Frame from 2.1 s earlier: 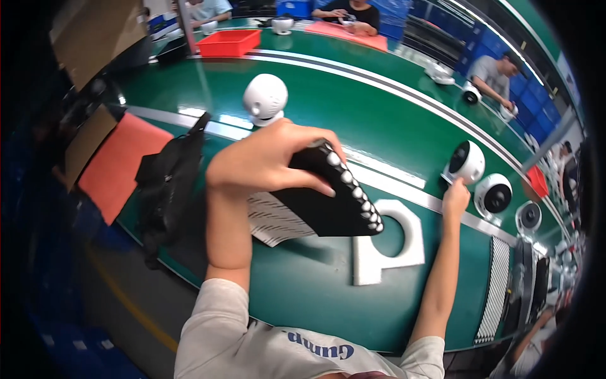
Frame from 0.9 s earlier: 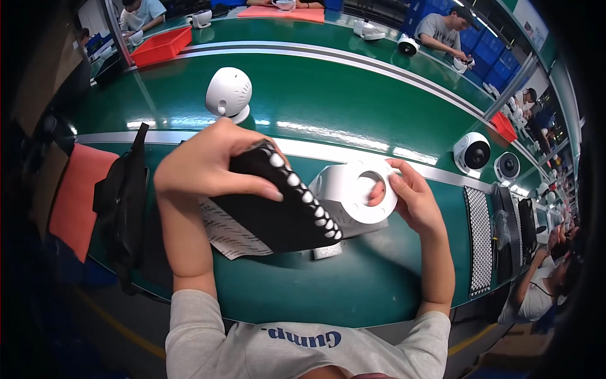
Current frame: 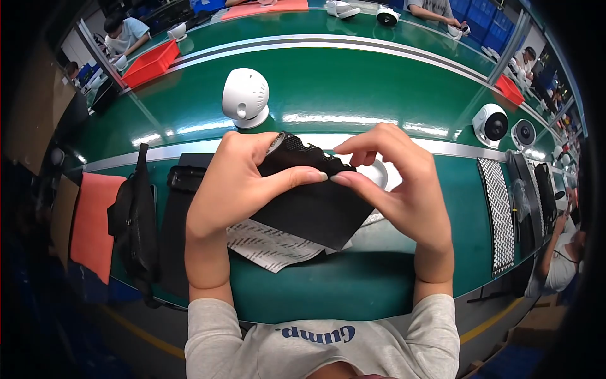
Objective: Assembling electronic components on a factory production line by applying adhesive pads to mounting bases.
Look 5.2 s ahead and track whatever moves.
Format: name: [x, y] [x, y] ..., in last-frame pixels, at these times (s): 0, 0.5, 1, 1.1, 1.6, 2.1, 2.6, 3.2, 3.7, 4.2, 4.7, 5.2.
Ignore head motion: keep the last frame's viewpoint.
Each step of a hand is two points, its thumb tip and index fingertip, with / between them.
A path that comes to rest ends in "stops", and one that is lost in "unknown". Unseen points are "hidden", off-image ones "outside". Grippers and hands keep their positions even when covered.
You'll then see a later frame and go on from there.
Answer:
black adhesive pad sheet: [303, 204] [276, 197] [251, 203] [238, 216] [223, 210] [217, 207] [222, 209] [221, 213] [223, 211] stops
small round black pad: hidden hidden hidden [327, 116] [300, 121] [292, 125] [291, 134] [288, 144] stops
small round black pad: hidden hidden hidden [333, 150] [306, 145] [298, 145] hidden hidden [327, 134] [321, 148] stops
left hand: [318, 177]/[300, 168] [293, 170]/[280, 162] [258, 194]/[247, 177] [250, 213]/[241, 193] [232, 210]/[226, 188] [223, 206]/[219, 187] [222, 205]/[222, 188] [211, 207]/[210, 189] [214, 207]/[214, 192] stops
right hand: [349, 173]/[353, 154] [321, 168]/[323, 157] [333, 172]/[337, 137] [340, 151]/[337, 119] [312, 139]/[312, 122] [301, 139]/[300, 126] [295, 143]/[299, 128] [318, 147]/[327, 141] [329, 131]/[331, 130] [323, 144]/[327, 143] [321, 144]/[326, 144] [326, 149]/[328, 146]

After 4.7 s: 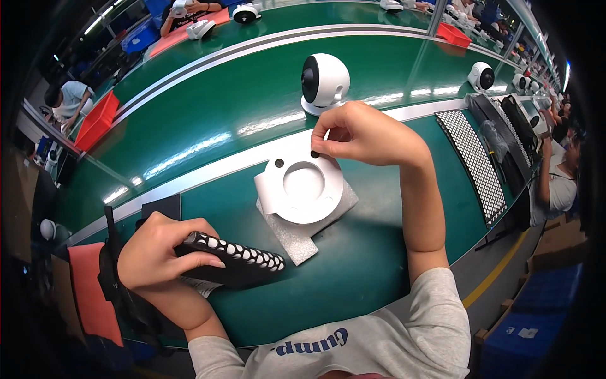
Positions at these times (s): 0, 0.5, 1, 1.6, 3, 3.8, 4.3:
black adhesive pad sheet: [227, 262] [227, 262] [230, 257] [244, 255] [270, 273] [257, 279] [261, 264]
left hand: [220, 264]/[213, 246] [218, 263]/[211, 244] [221, 258]/[213, 242] [256, 238]/[240, 228] [234, 239]/[222, 235] [241, 279]/[232, 265] [246, 279]/[237, 262]
right hand: [318, 150]/[321, 147] [325, 154]/[326, 149] [331, 172]/[333, 164] [265, 233]/[259, 212] [255, 237]/[258, 228] [296, 224]/[300, 211] [293, 198]/[294, 152]

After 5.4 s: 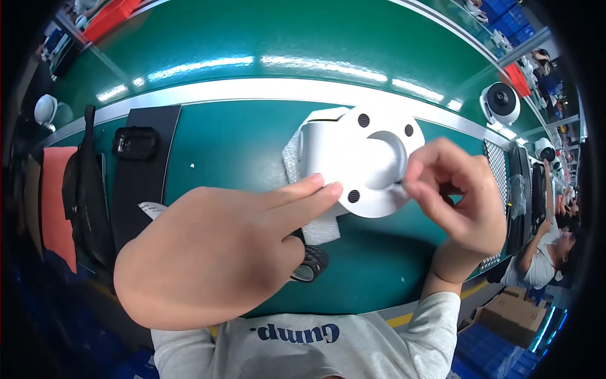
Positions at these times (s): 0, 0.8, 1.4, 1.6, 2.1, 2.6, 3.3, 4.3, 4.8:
black adhesive pad sheet: [305, 262] [318, 244] [193, 222] [197, 218] [205, 202] [200, 213] [295, 264] [297, 249] [310, 245]
white dome camera with mounting base: [365, 159] [365, 159] [365, 159] [365, 159] [365, 159] [356, 150] [381, 173] [437, 21] [407, 38]
small round black pad: [364, 120] [364, 120] [364, 120] [364, 120] [364, 120] [367, 113] [311, 144] hidden hidden
small round black pad: [353, 196] [353, 196] [353, 196] [353, 196] [353, 196] [359, 174] [306, 193] hidden hidden
small round black pad: [399, 182] [391, 184] [387, 183] [396, 181] [404, 179] [394, 174] [349, 191] hidden hidden
left hand: [261, 280]/[252, 264] [296, 253]/[277, 241] [314, 240]/[307, 224] [310, 237]/[303, 225] [326, 223]/[313, 216] [323, 237]/[312, 222] [275, 272]/[271, 249] [254, 249]/[278, 229] [261, 234]/[287, 221]
right hand: [413, 190]/[415, 177] [409, 186]/[408, 181] [394, 195]/[400, 183] [395, 220]/[403, 187] [421, 228]/[427, 168] [388, 128]/[399, 96] [352, 171]/[364, 144] [395, 43]/[393, 42] [391, 67]/[389, 61]

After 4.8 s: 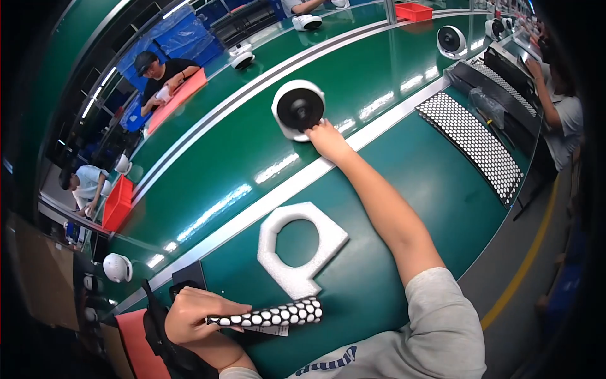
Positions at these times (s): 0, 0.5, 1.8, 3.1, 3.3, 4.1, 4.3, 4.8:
black adhesive pad sheet: [267, 317] [251, 299] [187, 281] [182, 289] [198, 275] [203, 271] [193, 278] [195, 270]
white dome camera with mounting base: [298, 110] [316, 104] [327, 90] stops
left hand: [232, 319]/[242, 309] [229, 302]/[216, 279] [158, 259]/[150, 252] [138, 283]/[138, 281] [155, 255]/[154, 254] [179, 244]/[170, 238] [175, 259]/[165, 253] [177, 272]/[168, 261]
right hand: [313, 137]/[311, 133] [325, 134]/[325, 130] [188, 262]/[187, 241] [183, 274]/[169, 256] [193, 247]/[191, 234] [207, 236]/[196, 211] [196, 246]/[186, 230] [198, 259]/[184, 244]

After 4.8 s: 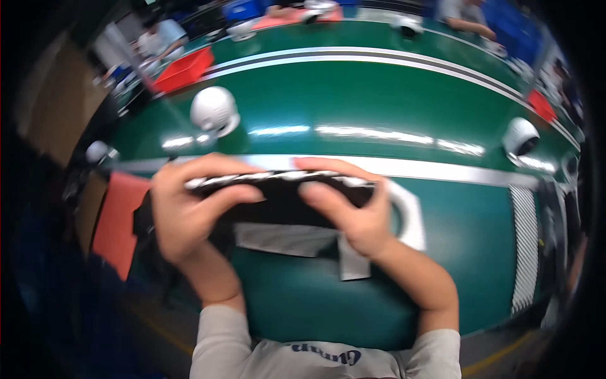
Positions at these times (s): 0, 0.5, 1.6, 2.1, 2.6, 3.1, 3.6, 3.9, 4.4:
black adhesive pad sheet: [284, 206] [266, 206] [255, 199] [256, 202] [269, 203] [259, 206] [252, 207] [236, 217] [268, 208]
left hand: [251, 193]/[249, 172] [216, 200]/[203, 184] [224, 204]/[209, 140] [221, 167]/[208, 169] [255, 163]/[245, 152] [209, 170]/[202, 166] [200, 170]/[193, 166] [199, 203]/[179, 178] [247, 167]/[234, 166]
right hand: [302, 196]/[289, 165] [278, 199]/[264, 175] [269, 194]/[290, 158] [272, 181]/[280, 156] [280, 170]/[287, 157] [269, 191]/[281, 181] [280, 189]/[282, 160] [267, 208]/[265, 188] [287, 211]/[287, 158]

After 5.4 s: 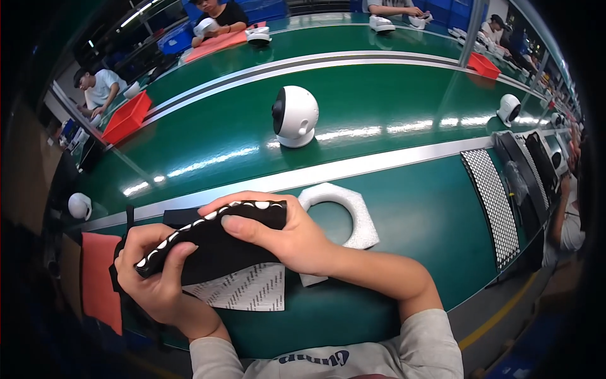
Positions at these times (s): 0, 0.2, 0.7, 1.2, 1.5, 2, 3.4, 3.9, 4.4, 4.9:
black adhesive pad sheet: [223, 251] [228, 243] [219, 240] [219, 238] [221, 231] [205, 235] [209, 242] [205, 235] stops
left hand: [190, 236]/[170, 239] [194, 219]/[178, 222] [178, 209]/[165, 215] [205, 198]/[193, 204] [202, 197]/[197, 197] [164, 218]/[153, 210] [167, 217]/[155, 219] [169, 218]/[156, 215] [169, 214]/[156, 218] [170, 215]/[157, 220]
right hand: [229, 223]/[208, 212] [234, 208]/[216, 185] [238, 222]/[226, 165] [235, 195]/[238, 193] [245, 202]/[260, 196] [216, 199]/[233, 203] [219, 207]/[234, 213] [219, 206]/[226, 203] [217, 202]/[240, 211] [218, 200]/[235, 211]

